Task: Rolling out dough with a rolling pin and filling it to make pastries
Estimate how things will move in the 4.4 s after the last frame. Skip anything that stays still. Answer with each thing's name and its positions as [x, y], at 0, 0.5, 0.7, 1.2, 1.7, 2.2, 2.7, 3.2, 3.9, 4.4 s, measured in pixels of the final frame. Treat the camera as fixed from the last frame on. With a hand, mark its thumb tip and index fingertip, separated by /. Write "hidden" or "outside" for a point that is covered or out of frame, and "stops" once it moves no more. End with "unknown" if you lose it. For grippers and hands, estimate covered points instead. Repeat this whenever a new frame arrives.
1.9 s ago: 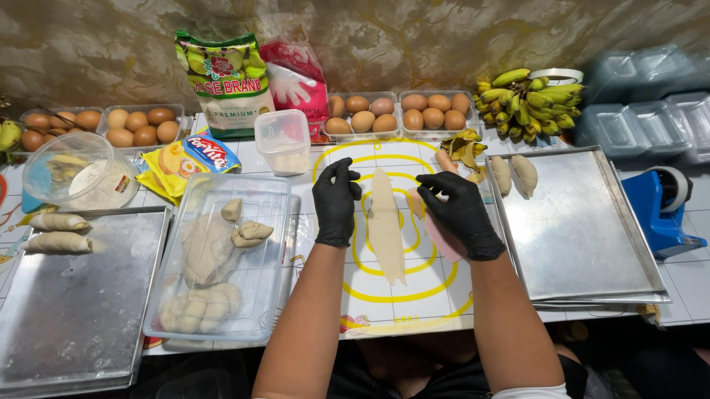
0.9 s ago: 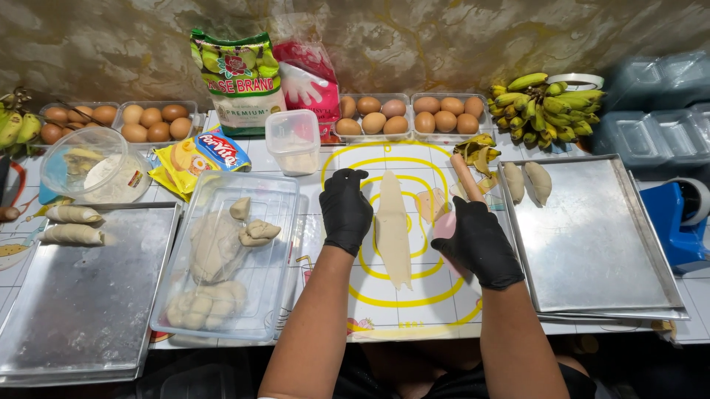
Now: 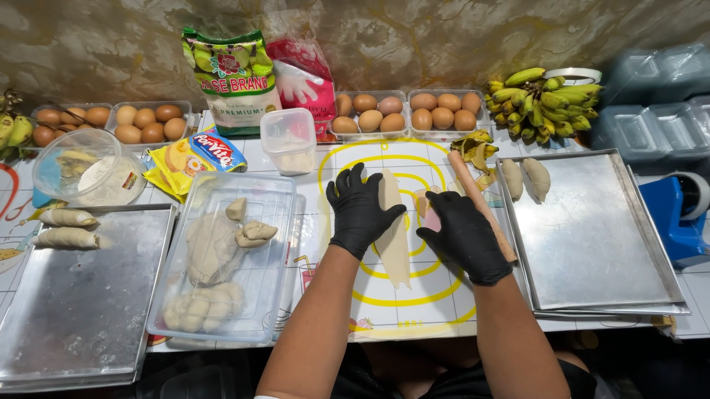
pink plastic dough scraper: [433, 219] [438, 220] [439, 224] [440, 218] [441, 219] [428, 207] [408, 189] [429, 179] [391, 178] [387, 179]
left hand: [402, 210]/[380, 178] [398, 204]/[367, 163] [405, 211]/[372, 162] [375, 189]/[355, 168] [351, 190]/[355, 182] [416, 206]/[410, 197] [390, 182]/[392, 195] [338, 159]/[354, 173] [332, 158]/[332, 160] [335, 157]/[336, 161]
right hand: [420, 233]/[429, 198] [428, 238]/[443, 199] [431, 245]/[447, 208] [421, 223]/[444, 188] [431, 210]/[442, 166] [438, 182]/[449, 158] [423, 194]/[428, 162] [446, 182]/[451, 152] [402, 180]/[404, 152] [391, 188]/[400, 152]

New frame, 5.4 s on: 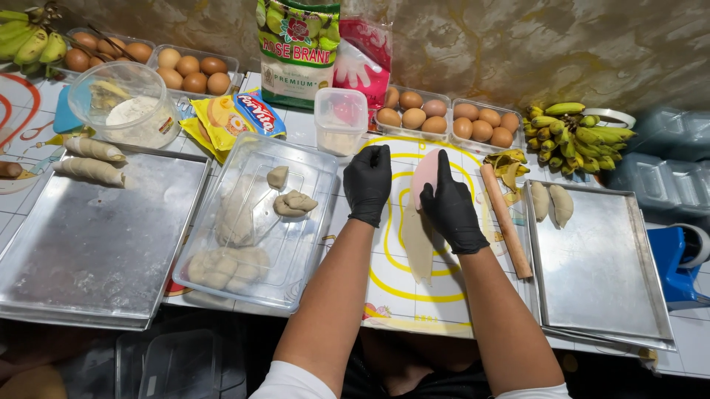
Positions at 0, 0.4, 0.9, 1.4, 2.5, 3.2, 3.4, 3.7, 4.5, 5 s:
pink plastic dough scraper: [425, 177] [425, 181] [427, 183] [426, 190] [417, 226] [489, 227] [493, 189] [505, 195] [534, 191] [534, 191]
thin dough strip: hidden hidden hidden hidden hidden [405, 221] [407, 223] [410, 225] [429, 233] [444, 211]
left hand: [386, 147]/[383, 152] [387, 149]/[386, 153] [389, 149]/[388, 154] [390, 150]/[387, 154] [389, 150]/[387, 155] [410, 183]/[405, 173] [409, 217]/[409, 196] [410, 215]/[409, 206] [431, 192]/[429, 190] [441, 206]/[438, 199]
right hand: [426, 189]/[442, 156] [425, 192]/[445, 160] [422, 195]/[446, 161] [416, 206]/[440, 169] [422, 245]/[433, 205] [480, 240]/[493, 196] [474, 200]/[502, 167] [470, 203]/[495, 174] [457, 224]/[446, 198] [450, 213]/[450, 200]

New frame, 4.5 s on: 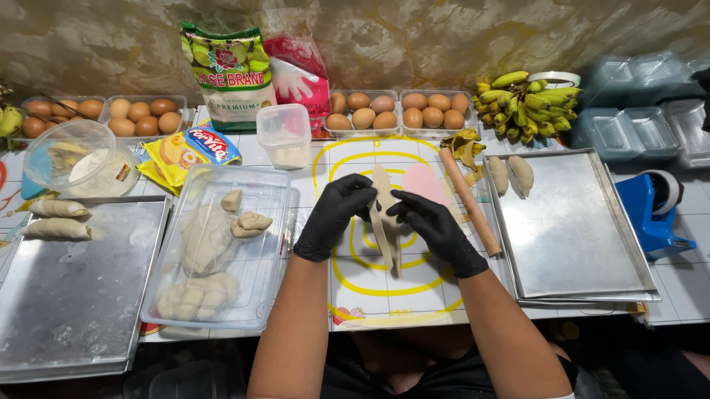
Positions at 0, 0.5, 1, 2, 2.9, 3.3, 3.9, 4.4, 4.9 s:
small dough ball: hidden [334, 184] [334, 184] hidden hidden [397, 192] [401, 200] [387, 193] [342, 190]
thin dough strip: [379, 231] [393, 206] [399, 205] [426, 188] hidden hidden hidden hidden hidden
left hand: [376, 190]/[376, 188] [392, 202]/[390, 195] [399, 198]/[399, 194] [348, 184]/[346, 169] [400, 189]/[404, 189] [398, 188]/[401, 179] [404, 190]/[400, 180] [398, 186]/[409, 182] [337, 166]/[347, 162]
right hand: [407, 216]/[393, 193] [400, 207]/[397, 194] [397, 207]/[391, 187] [428, 188]/[426, 184] [398, 206]/[404, 189] [404, 199]/[403, 189] [398, 203]/[396, 180] [388, 210]/[398, 183] [457, 180]/[461, 170]

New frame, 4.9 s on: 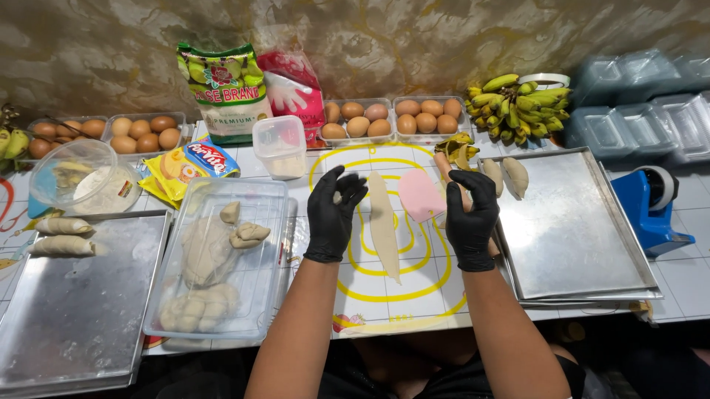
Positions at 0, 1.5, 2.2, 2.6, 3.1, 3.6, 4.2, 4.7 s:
left hand: [332, 174]/[342, 169] [348, 180]/[345, 163] [330, 169]/[333, 197] [340, 168]/[354, 184] [318, 166]/[342, 194] [327, 175]/[330, 190] [348, 201]/[350, 191] [371, 213]/[352, 191]
right hand: [450, 183]/[454, 173] [445, 184]/[444, 177] [443, 186]/[444, 177] [446, 184]/[444, 177] [416, 208]/[421, 190] [410, 221]/[420, 201] [409, 224]/[426, 194] [411, 226]/[430, 195]

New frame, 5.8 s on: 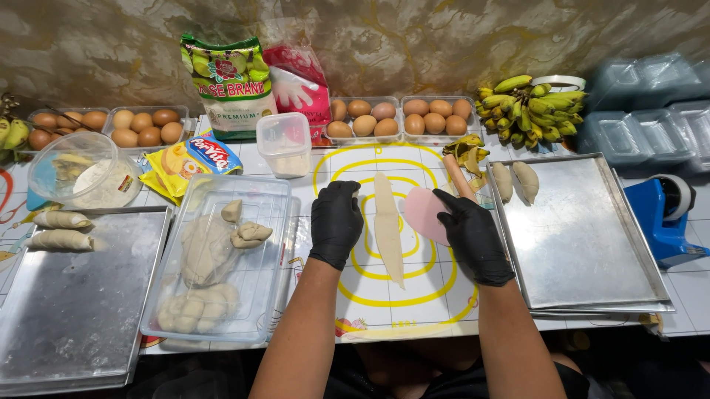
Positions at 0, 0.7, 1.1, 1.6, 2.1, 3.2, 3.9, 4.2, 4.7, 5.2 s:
pink plastic dough scraper: [425, 213] [433, 209] [431, 193] [417, 206] [420, 199] [437, 202] stops
small dough ball: hidden [361, 193] [381, 209] [401, 220] [398, 215] [343, 201] [388, 213] [386, 208] hidden hidden
left hand: [352, 199]/[357, 185] [363, 197]/[363, 182] [385, 198]/[391, 188] [402, 199]/[417, 196] [400, 207]/[407, 197] [338, 178]/[344, 182] [387, 195]/[403, 188] [392, 178]/[401, 194] [316, 171]/[334, 203] [346, 203]/[350, 183]
right hand: [439, 215]/[436, 190] [448, 208]/[450, 190] [449, 198]/[458, 185] [407, 208]/[422, 195] [414, 205]/[431, 189] [417, 270]/[417, 254] [400, 221]/[401, 218] [392, 224]/[381, 213] [452, 205]/[463, 187] [459, 200]/[461, 175]

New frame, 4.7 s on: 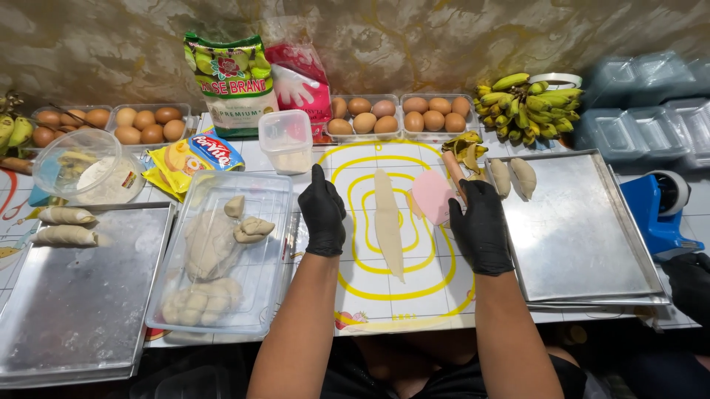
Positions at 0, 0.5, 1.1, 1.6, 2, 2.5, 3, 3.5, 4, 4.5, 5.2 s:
wooden rolling pin: [463, 188] [454, 178] [450, 183] [451, 186] [407, 217] [395, 217] [392, 219] [396, 229] [405, 268] [400, 250] [405, 286]
left hand: [316, 165]/[334, 198] [346, 198]/[350, 178] [420, 228]/[388, 201] [427, 239]/[399, 205] [380, 227]/[390, 199] [370, 221]/[377, 211] [368, 188]/[365, 157] [383, 203]/[366, 167] [399, 305]/[383, 250] [402, 259]/[377, 214] [394, 335]/[387, 287]
right hand: [450, 200]/[461, 182] [457, 195]/[459, 170] [449, 192]/[449, 170] [447, 194]/[447, 172] [406, 221]/[393, 209] [422, 194]/[425, 177] [407, 194]/[409, 164] [410, 211]/[413, 183] [419, 295]/[428, 251] [419, 266]/[419, 217] [428, 289]/[419, 269]

